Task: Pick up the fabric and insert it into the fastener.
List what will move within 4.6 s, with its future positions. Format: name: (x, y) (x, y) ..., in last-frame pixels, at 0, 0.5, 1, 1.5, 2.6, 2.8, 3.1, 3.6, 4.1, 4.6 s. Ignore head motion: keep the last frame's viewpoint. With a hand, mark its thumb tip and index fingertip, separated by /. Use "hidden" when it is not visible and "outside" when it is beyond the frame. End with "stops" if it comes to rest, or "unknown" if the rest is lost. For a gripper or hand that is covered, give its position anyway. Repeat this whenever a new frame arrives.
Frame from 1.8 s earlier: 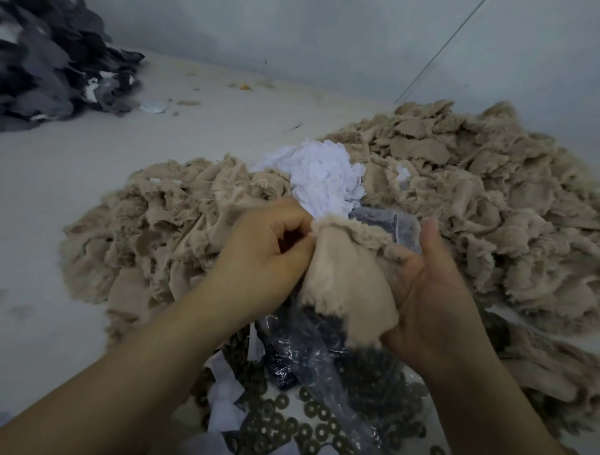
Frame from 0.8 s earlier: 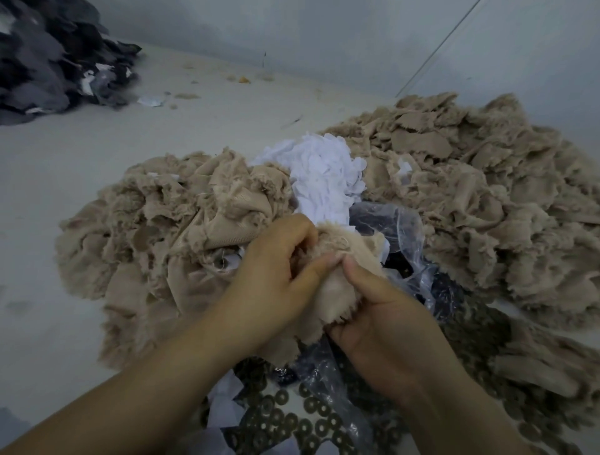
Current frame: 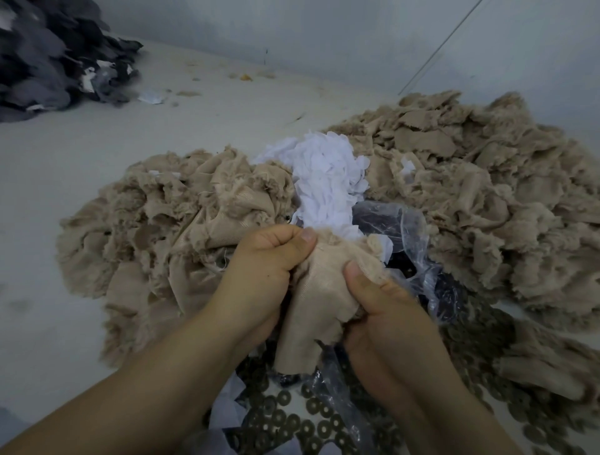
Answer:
frayed beige fabric piece: (323, 293) (333, 305) (328, 305) (328, 302) (327, 302) (327, 302) (327, 303) (325, 299) (335, 301) (337, 301)
left hand: (316, 231)/(313, 256) (327, 242)/(310, 277) (313, 242)/(308, 275) (315, 241)/(309, 274) (316, 244)/(312, 275) (315, 242)/(310, 272) (316, 240)/(309, 271) (313, 239)/(314, 266) (337, 268)/(332, 277) (340, 269)/(326, 274)
right hand: (344, 260)/(318, 246) (335, 263)/(307, 261) (351, 255)/(323, 262) (401, 275)/(394, 261) (393, 268)/(392, 267) (392, 277)/(389, 267) (403, 264)/(392, 258) (359, 283)/(344, 279) (340, 279)/(331, 267) (354, 270)/(338, 279)

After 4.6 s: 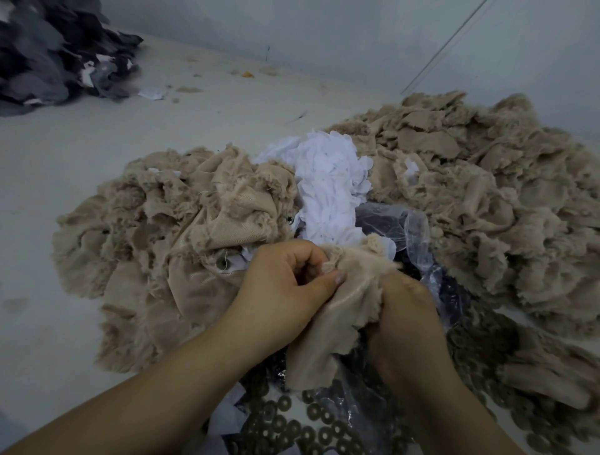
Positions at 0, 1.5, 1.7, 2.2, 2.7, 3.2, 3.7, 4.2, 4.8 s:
frayed beige fabric piece: (339, 306) (354, 312) (342, 312) (349, 316) (356, 320) (360, 324) (350, 322) (347, 323) (346, 318)
small metal eyelet: hidden hidden (336, 274) (346, 283) (356, 292) hidden hidden hidden hidden
left hand: (343, 273)/(329, 278) (346, 279)/(359, 270) (333, 278)/(345, 266) unknown
right hand: (357, 274)/(341, 282) (352, 272)/(338, 274) (341, 283)/(333, 293) unknown

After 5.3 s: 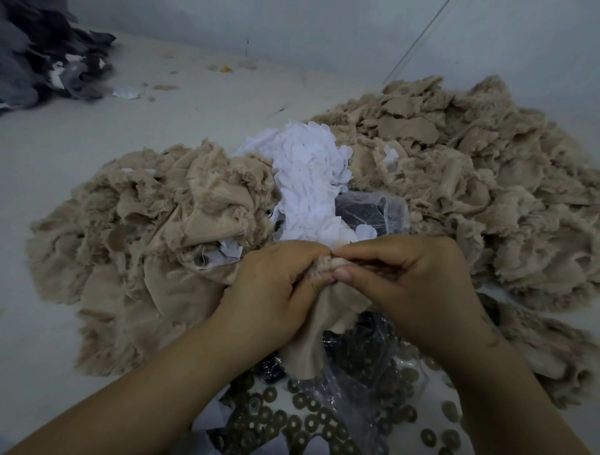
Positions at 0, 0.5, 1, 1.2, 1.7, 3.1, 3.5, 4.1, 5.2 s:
frayed beige fabric piece: (325, 304) (326, 303) (326, 302) (321, 305) (320, 312) (324, 305) (321, 306) (347, 288) (331, 303)
small metal eyelet: hidden hidden hidden hidden hidden hidden hidden (358, 293) (338, 288)
left hand: (334, 259)/(336, 258) (333, 260)/(337, 256) (339, 264)/(329, 259) (345, 270)/(333, 265) (340, 274)/(318, 286) (331, 260)/(315, 268) (327, 264)/(312, 269) (354, 309)/(336, 272) (324, 244)/(332, 264)
right hand: (335, 268)/(333, 242) (335, 264)/(334, 243) (334, 265)/(334, 251) (333, 270)/(331, 255) (335, 274)/(331, 261) (332, 269)/(332, 259) (327, 274)/(331, 263) (356, 243)/(333, 256) (346, 249)/(323, 249)

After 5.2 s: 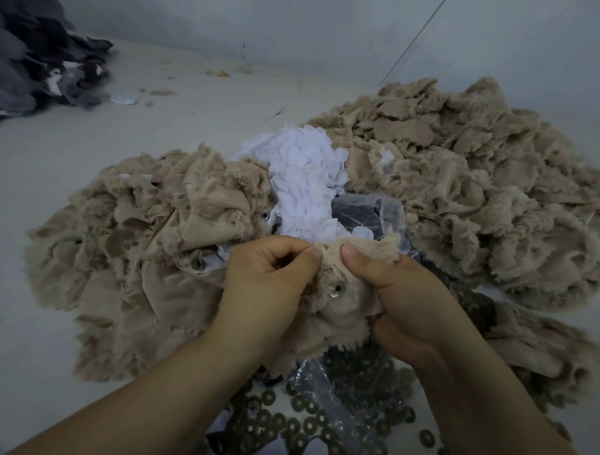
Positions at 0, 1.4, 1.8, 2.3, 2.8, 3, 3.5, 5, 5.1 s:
frayed beige fabric piece: (328, 305) (330, 290) (323, 287) (323, 287) (327, 290) (332, 293) (334, 298) stops
left hand: (320, 247)/(328, 266) (325, 244)/(326, 253) (315, 239)/(314, 247) (320, 240)/(317, 248) (325, 247)/(323, 254) (330, 249)/(330, 257) (334, 254)/(334, 263) (334, 261)/(332, 271) (334, 261)/(332, 272)
right hand: (342, 251)/(320, 251) (379, 264)/(370, 252) (355, 307)/(352, 315) (364, 346)/(376, 304) (363, 296)/(381, 309) (371, 285)/(380, 296) (346, 269)/(342, 256) (345, 257)/(342, 260) (346, 256)/(342, 259)

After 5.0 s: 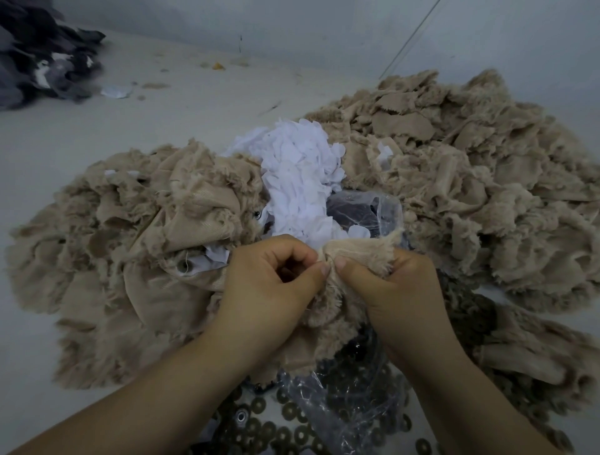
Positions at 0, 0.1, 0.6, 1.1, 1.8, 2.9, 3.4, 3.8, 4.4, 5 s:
left hand: (327, 264)/(325, 274) (327, 264)/(324, 276) (324, 256)/(316, 263) (321, 256)/(318, 268) (320, 250)/(322, 269) (314, 252)/(321, 273) (323, 249)/(317, 266) (320, 255)/(312, 268) (328, 263)/(325, 277) (325, 259)/(318, 272)
right hand: (339, 259)/(336, 262) (340, 257)/(335, 261) (339, 253)/(325, 258) (323, 266)/(306, 260) (332, 260)/(310, 257) (332, 258)/(301, 250) (348, 277)/(304, 251) (343, 263)/(331, 254) (336, 274)/(333, 256) (352, 251)/(346, 277)

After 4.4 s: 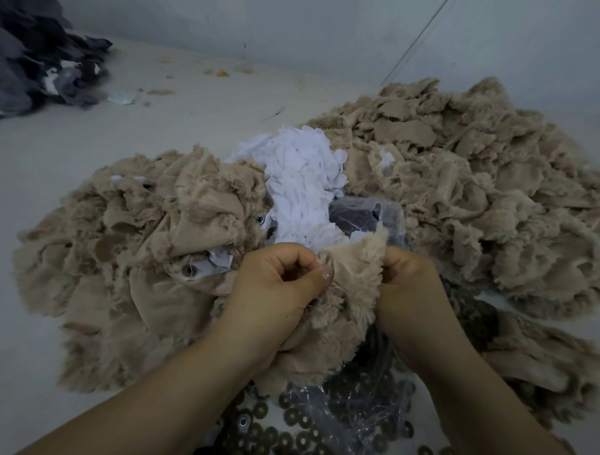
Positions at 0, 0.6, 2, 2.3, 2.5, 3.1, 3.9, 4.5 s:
frayed beige fabric piece: (334, 314) (330, 314) (326, 318) (311, 325) stops
left hand: (330, 268)/(328, 282) (328, 264)/(320, 277) (322, 280)/(317, 277) (322, 239)/(309, 234) (311, 232)/(313, 239) (335, 241)/(331, 244) (305, 235)/(313, 236) (314, 243)/(337, 239)
right hand: (338, 279)/(335, 261) (355, 257)/(349, 282) (334, 268)/(381, 202) (341, 274)/(338, 249) (335, 275)/(338, 238) (328, 275)/(335, 216) (334, 269)/(336, 265) (342, 263)/(344, 262)

